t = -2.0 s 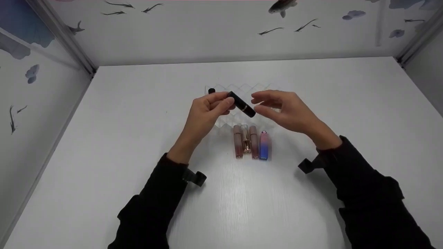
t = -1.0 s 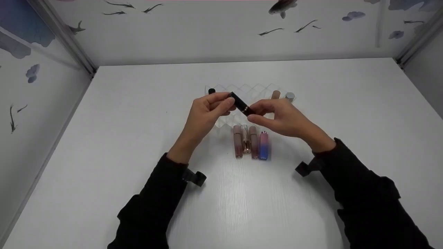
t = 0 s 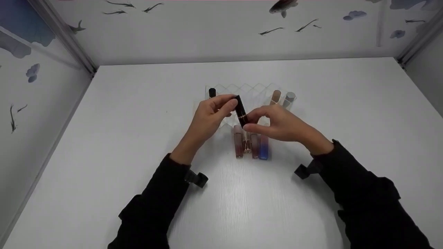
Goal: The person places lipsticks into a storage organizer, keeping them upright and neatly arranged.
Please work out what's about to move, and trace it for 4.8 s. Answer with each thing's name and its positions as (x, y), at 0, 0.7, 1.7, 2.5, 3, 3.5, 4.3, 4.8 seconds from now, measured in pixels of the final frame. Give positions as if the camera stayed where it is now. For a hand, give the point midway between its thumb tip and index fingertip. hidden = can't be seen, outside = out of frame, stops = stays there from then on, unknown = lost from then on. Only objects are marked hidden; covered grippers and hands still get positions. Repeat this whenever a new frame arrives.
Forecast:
black lipstick with gold band: (241, 112) (239, 115) (238, 114) (227, 97) (224, 92) (225, 86) (220, 91) (219, 94)
left hand: (241, 103) (242, 104) (241, 103) (227, 89) (224, 85) (227, 81) (223, 86) (223, 90)
right hand: (248, 129) (246, 131) (254, 120) (287, 94) (284, 100) stops

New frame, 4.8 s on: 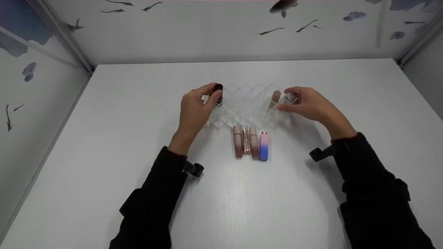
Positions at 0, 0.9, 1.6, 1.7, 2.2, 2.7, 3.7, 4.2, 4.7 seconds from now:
left hand: (223, 90) (223, 98) (222, 100) (221, 100) (221, 99) (218, 100) (219, 104) stops
right hand: (283, 101) (283, 101) (284, 101) (283, 101) (284, 101) (283, 101) (283, 101) (282, 96) (270, 102)

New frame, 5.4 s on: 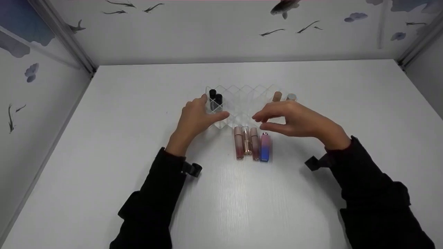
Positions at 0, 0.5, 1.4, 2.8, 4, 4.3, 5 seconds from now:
pink and blue gradient lipstick: (265, 147) (265, 147) (265, 149) (267, 149) (261, 134) (259, 133) (255, 123)
left hand: (220, 106) (220, 105) (220, 106) (220, 105) (220, 104) (237, 101) (250, 122)
right hand: (261, 126) (264, 134) (267, 145) (271, 145) (269, 135) (268, 135) (264, 128)

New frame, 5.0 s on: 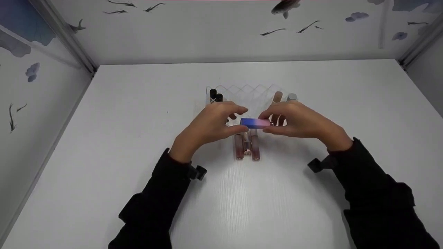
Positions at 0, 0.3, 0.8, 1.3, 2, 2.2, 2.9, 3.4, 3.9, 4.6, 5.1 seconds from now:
left hand: (250, 122) (249, 125) (245, 120) (246, 123) (246, 127) (246, 129) (251, 134) (256, 142) (258, 146) stops
right hand: (265, 128) (264, 128) (264, 122) (263, 120) (263, 119) (263, 119) (262, 117) (261, 118) (261, 119) (259, 116) (259, 115)

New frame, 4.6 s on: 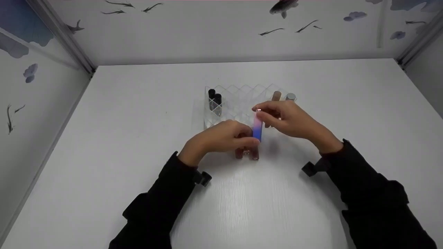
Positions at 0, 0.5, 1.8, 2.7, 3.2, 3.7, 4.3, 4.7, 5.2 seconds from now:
pink and blue gradient lipstick: (258, 126) (258, 126) (270, 96) (273, 98) (270, 103) (268, 107) stops
left hand: (257, 147) (258, 146) (224, 101) (221, 107) stops
right hand: (258, 115) (258, 114) (280, 85) (277, 90) (273, 97) (271, 103) stops

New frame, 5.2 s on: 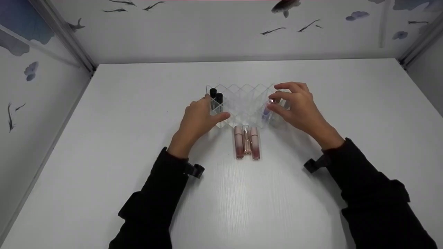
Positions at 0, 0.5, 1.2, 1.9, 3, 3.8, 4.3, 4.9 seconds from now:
dusty pink lip gloss tube: (239, 142) (239, 142) (239, 142) (239, 142) (239, 142) (239, 142) (239, 143) (230, 145)
left hand: (222, 106) (222, 106) (222, 105) (222, 106) (231, 100) (240, 132) (239, 135) (234, 138)
right hand: (272, 105) (271, 99) (282, 98) (284, 104) stops

